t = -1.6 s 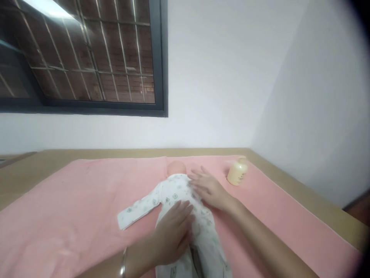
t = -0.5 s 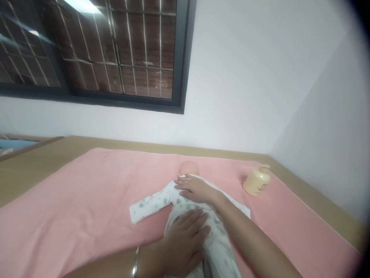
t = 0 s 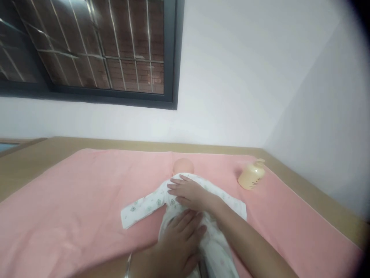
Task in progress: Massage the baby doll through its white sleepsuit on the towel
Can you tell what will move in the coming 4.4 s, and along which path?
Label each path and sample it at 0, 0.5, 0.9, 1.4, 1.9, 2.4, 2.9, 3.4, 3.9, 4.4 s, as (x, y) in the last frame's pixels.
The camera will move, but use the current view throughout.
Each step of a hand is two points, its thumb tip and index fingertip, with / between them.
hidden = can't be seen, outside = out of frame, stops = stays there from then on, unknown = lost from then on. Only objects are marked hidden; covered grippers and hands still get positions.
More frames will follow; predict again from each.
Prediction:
baby doll in white sleepsuit: (188, 210) (189, 214) (187, 213) (188, 212) (188, 214) (191, 214) (194, 220) (188, 216) (189, 216) (195, 223)
left hand: (199, 257)/(208, 229) (199, 258)/(208, 230) (198, 258)/(208, 229) (197, 257)/(208, 230) (197, 256)/(207, 230) (194, 253)/(207, 231) (188, 210)/(193, 215) (185, 177)/(175, 176) (184, 180)/(179, 185) (190, 195)/(182, 193)
right hand: (178, 197)/(168, 192) (183, 202)/(170, 203) (196, 197)/(184, 191) (186, 195)/(176, 185) (178, 202)/(169, 198) (180, 198)/(172, 191) (186, 185)/(179, 184) (194, 176)/(193, 183) (196, 185)/(194, 187) (193, 176)/(196, 182)

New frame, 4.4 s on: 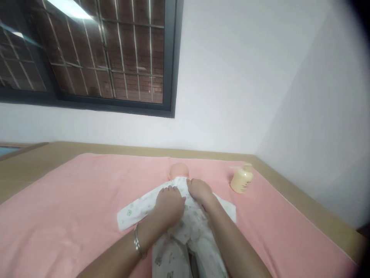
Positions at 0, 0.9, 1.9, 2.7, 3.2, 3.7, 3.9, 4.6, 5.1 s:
left hand: (183, 196)/(176, 195) (178, 183)/(174, 191) (176, 183)/(175, 186) (181, 185)/(177, 187) (180, 178)/(174, 185) stops

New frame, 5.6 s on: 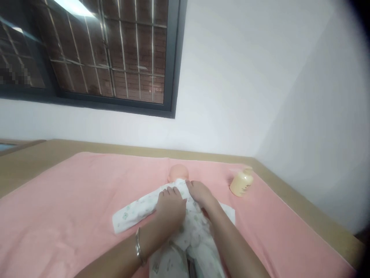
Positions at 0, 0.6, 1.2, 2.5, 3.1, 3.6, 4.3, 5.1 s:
left hand: (182, 197)/(175, 195) (181, 192)/(175, 190) (183, 193)/(174, 188) (180, 193)/(172, 192) (179, 184)/(171, 191) stops
right hand: (187, 180)/(189, 188) (187, 179)/(189, 188) (188, 182)/(192, 189) (186, 182)/(189, 188) (183, 189)/(187, 190) (185, 180)/(188, 187) (184, 180)/(188, 188) (185, 183)/(190, 187)

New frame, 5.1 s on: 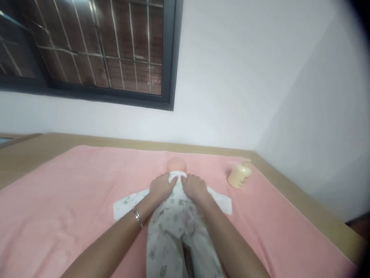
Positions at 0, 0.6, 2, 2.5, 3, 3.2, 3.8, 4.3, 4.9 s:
left hand: (176, 176)/(171, 181) (179, 185)/(171, 187) (180, 191)/(173, 184) (180, 189)/(172, 180) (175, 177)/(172, 182) (177, 181)/(172, 184) (177, 173)/(170, 180) stops
right hand: (183, 176)/(187, 180) (184, 175)/(186, 181) (188, 171)/(188, 179) (185, 173)/(186, 182) (182, 182)/(185, 188) (183, 175)/(186, 182) stops

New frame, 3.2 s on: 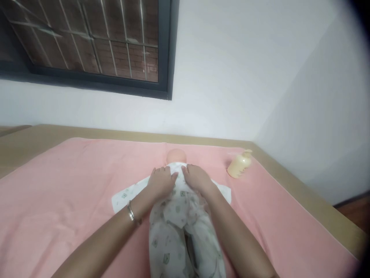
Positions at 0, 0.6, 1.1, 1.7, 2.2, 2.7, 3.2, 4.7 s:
left hand: (177, 173)/(172, 176) (177, 165)/(170, 172) (175, 166)/(170, 172) (175, 166)/(170, 171) (196, 210)/(192, 213) unknown
right hand: (183, 166)/(186, 173) (183, 163)/(185, 171) (182, 163)/(184, 173) (183, 163)/(185, 173) (192, 158)/(188, 153) (169, 182)/(162, 170) (171, 183)/(164, 172) (172, 180)/(166, 169)

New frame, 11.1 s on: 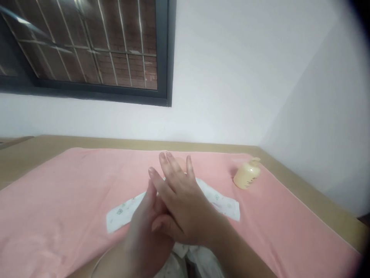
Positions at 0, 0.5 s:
left hand: (163, 186)/(174, 175) (168, 207)/(178, 187)
right hand: (145, 229)/(147, 175) (141, 248)/(136, 190)

